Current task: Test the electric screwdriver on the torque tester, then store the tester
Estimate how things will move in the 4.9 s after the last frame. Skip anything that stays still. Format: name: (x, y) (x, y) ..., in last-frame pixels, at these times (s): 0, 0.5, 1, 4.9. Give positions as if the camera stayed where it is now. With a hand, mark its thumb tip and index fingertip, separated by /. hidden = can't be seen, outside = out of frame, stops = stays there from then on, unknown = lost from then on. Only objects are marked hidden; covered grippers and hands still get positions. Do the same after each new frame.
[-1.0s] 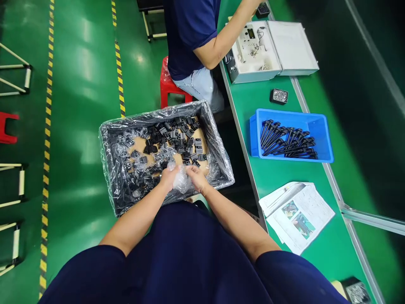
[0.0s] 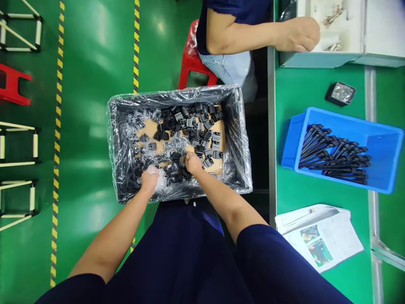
bunch of clear plastic bags: (158, 178) (165, 177) (184, 169) (176, 162)
small black plastic part: hidden (187, 156) (193, 166) hidden
left hand: (160, 174)/(158, 171) (172, 171)/(169, 168) (189, 166)/(188, 168) (192, 166)/(188, 167)
right hand: (187, 161)/(186, 154) (187, 156)/(189, 159) (194, 163)/(197, 167) (197, 163)/(195, 160)

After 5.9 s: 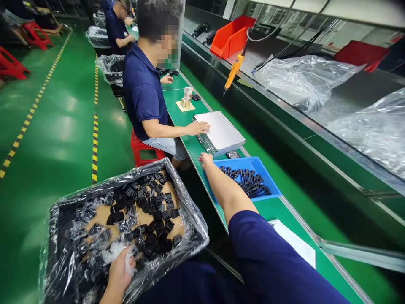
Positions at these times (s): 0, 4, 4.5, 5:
bunch of clear plastic bags: (118, 255) hidden (152, 235) (155, 231)
right hand: (201, 153)/(203, 152) (195, 123)/(201, 118) (192, 125)/(200, 118) (194, 135)/(194, 127)

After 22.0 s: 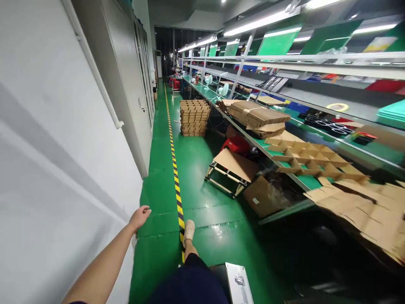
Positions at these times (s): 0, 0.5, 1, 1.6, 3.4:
silver aluminum torque tester case: hidden hidden (191, 130) (176, 100) hidden

